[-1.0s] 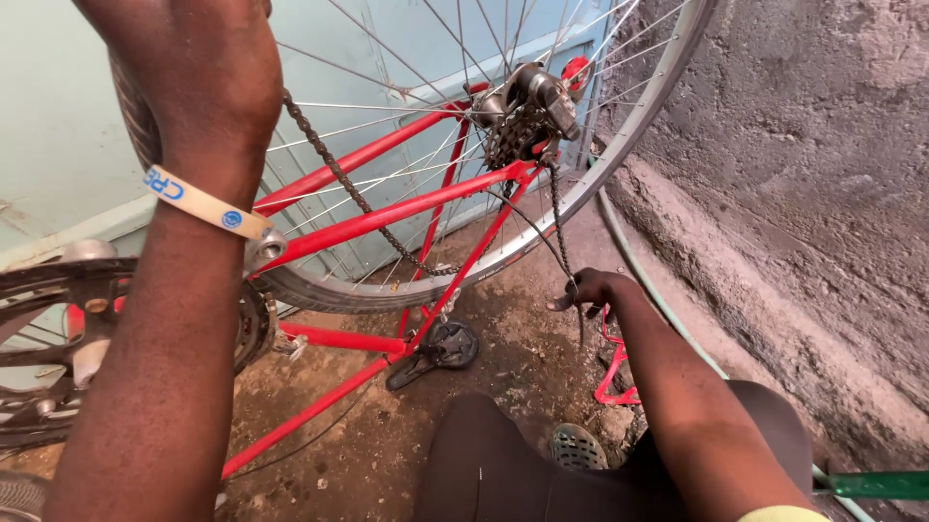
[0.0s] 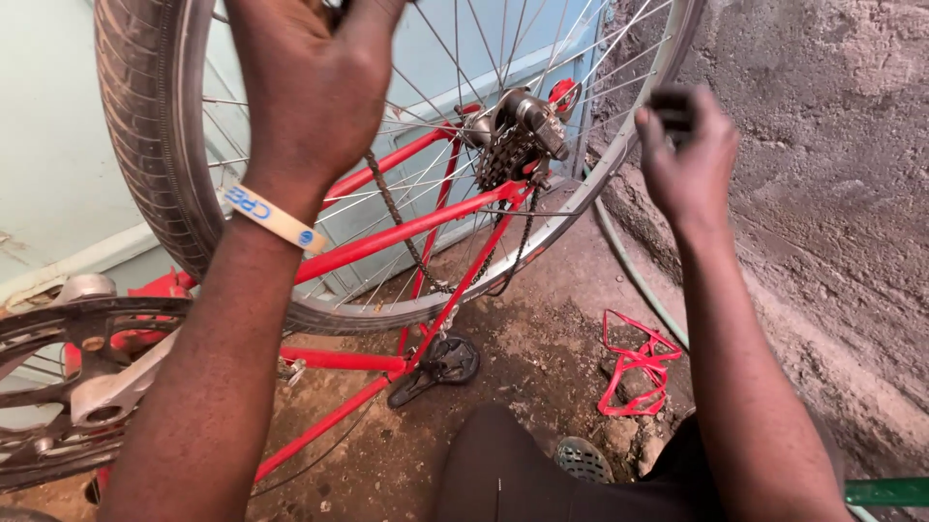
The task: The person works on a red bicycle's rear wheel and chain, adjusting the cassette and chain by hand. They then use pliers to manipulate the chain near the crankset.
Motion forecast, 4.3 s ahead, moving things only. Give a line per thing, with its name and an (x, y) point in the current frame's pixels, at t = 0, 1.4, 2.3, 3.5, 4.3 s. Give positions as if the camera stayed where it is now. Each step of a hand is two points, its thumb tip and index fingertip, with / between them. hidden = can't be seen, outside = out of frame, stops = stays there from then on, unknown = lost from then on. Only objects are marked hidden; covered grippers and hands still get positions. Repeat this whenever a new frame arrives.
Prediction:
dark metal bicycle chain: hidden (534, 208) (554, 213) (559, 216) (569, 212)
rear derailleur with red pulley: (539, 125) (539, 125) (537, 131) (532, 143) (530, 138)
right hand: (641, 123)/(650, 105) (538, 69)/(548, 64) (619, 62)/(625, 76) (575, 128)/(568, 102) (558, 143)/(559, 127)

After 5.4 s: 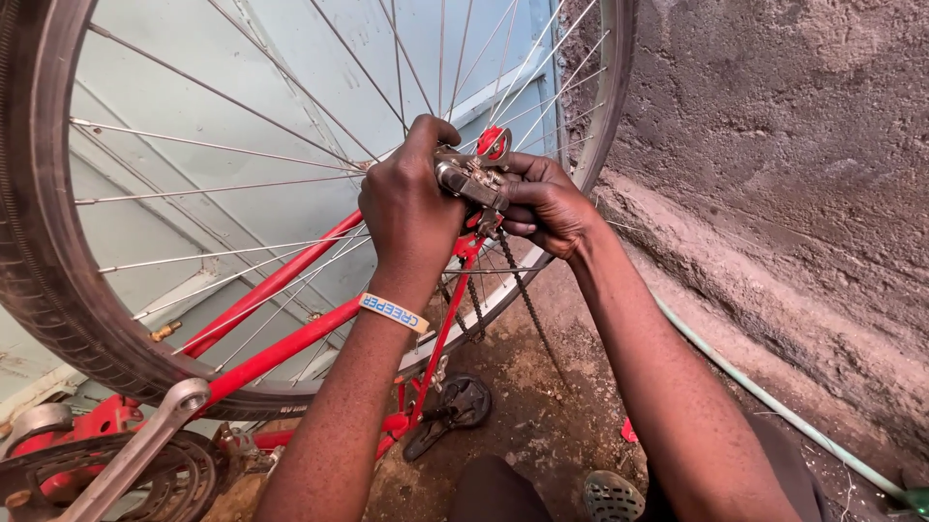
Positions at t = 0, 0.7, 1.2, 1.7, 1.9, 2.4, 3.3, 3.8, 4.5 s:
left hand: (462, 166)/(448, 143) (454, 175)/(454, 139) (463, 172)/(464, 138) (471, 161)/(464, 145) (471, 158)/(462, 146) (474, 159)/(462, 147) (413, 206)/(406, 188) (406, 156)/(428, 144) (405, 169)/(424, 144)
right hand: (492, 191)/(482, 165) (492, 187)/(491, 168) (504, 173)/(500, 174) (499, 172)/(497, 174) (492, 176)/(493, 173) (494, 173)/(489, 168) (496, 171)/(495, 174) (490, 180)/(491, 170) (502, 177)/(493, 167)

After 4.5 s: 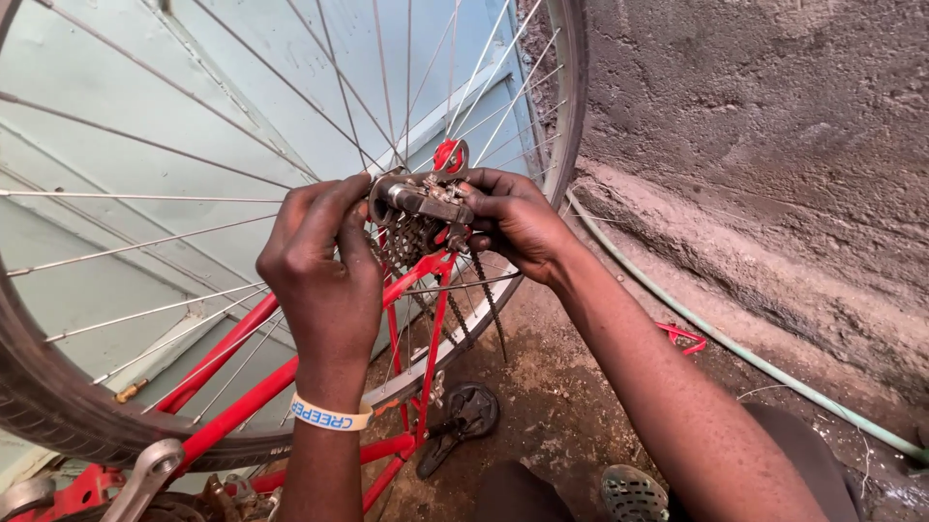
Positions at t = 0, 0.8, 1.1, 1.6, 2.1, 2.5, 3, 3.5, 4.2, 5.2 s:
dark metal bicycle chain: (480, 273) (495, 280) (484, 279) (485, 277) (496, 278) (482, 278) (474, 289) (426, 328) (416, 331) (426, 322)
rear derailleur with red pulley: (431, 203) (435, 202) (430, 203) (429, 203) (430, 204) (428, 204) (430, 199) (405, 211) (368, 216) (415, 203)
left hand: (349, 206)/(363, 179) (364, 223)/(357, 195) (394, 230)/(355, 198) (428, 220)/(385, 178) (421, 212)/(397, 187) (405, 202)/(399, 188) (395, 221)/(397, 199) (349, 249)/(362, 218) (334, 251)/(334, 241) (354, 218)/(362, 217)
right hand: (459, 196)/(450, 185) (470, 200)/(461, 188) (457, 210)/(456, 188) (458, 211)/(457, 194) (464, 196)/(462, 186) (463, 201)/(472, 179) (450, 144)/(462, 134) (378, 222)/(362, 194) (362, 193)/(364, 191) (387, 177)/(392, 174)

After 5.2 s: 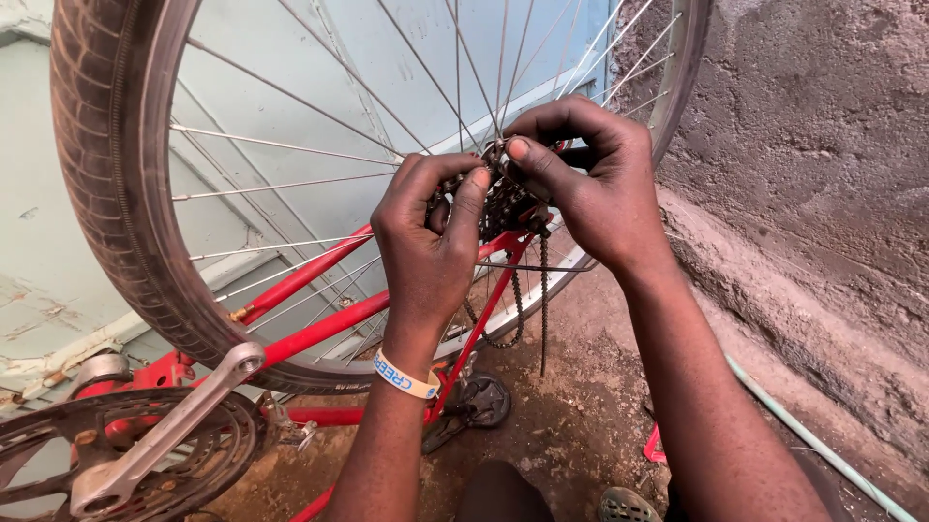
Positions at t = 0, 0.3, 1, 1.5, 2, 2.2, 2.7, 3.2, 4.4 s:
dark metal bicycle chain: (517, 290) (514, 288) (522, 281) (559, 256) (569, 259) (564, 261) (564, 264) (567, 259) (558, 255)
rear derailleur with red pulley: (523, 184) (523, 184) (523, 184) (523, 184) (539, 172) (543, 175) (542, 172) (541, 174) (533, 169)
left hand: (476, 174)/(483, 175) (462, 174)/(468, 161) (459, 123)/(469, 107) (484, 139)/(498, 129) (486, 145)/(510, 135) (497, 189)/(512, 140) (511, 186)/(499, 141) (496, 183)/(511, 129) (501, 185)/(511, 125)
right hand: (512, 142)/(515, 141) (525, 131)/(525, 128) (524, 141)/(524, 124) (582, 130)/(580, 138) (559, 168)/(554, 154) (560, 169)/(550, 151) (553, 169)/(548, 150) (547, 169)/(542, 152) (542, 127)/(544, 118)

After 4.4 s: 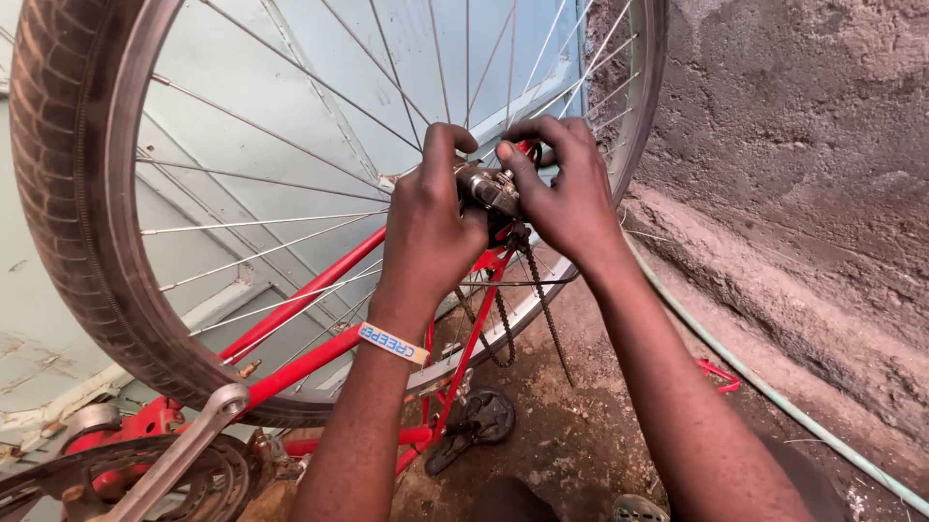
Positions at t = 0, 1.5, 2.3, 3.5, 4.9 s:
left hand: (468, 207)/(469, 150) (489, 199)/(466, 148) (474, 200)/(471, 147) (433, 169)/(468, 163) (426, 186)/(461, 148)
right hand: (503, 147)/(505, 138) (516, 177)/(514, 180) (511, 185)/(533, 188) (519, 189)/(521, 196) (527, 195)/(517, 190)

